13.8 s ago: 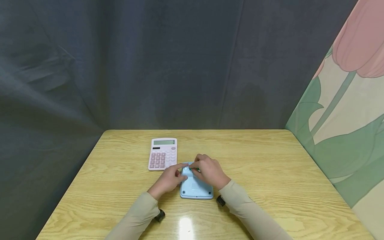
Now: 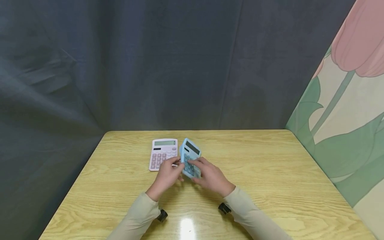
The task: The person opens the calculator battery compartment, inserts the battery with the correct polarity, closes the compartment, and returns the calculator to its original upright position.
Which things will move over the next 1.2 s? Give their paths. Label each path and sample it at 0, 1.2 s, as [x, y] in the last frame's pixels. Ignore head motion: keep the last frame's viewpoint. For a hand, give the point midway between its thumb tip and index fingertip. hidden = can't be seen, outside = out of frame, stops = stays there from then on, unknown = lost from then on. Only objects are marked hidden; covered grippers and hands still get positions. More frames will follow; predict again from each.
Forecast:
left hand: [187, 161] [192, 172]
right hand: [194, 171] [208, 170]

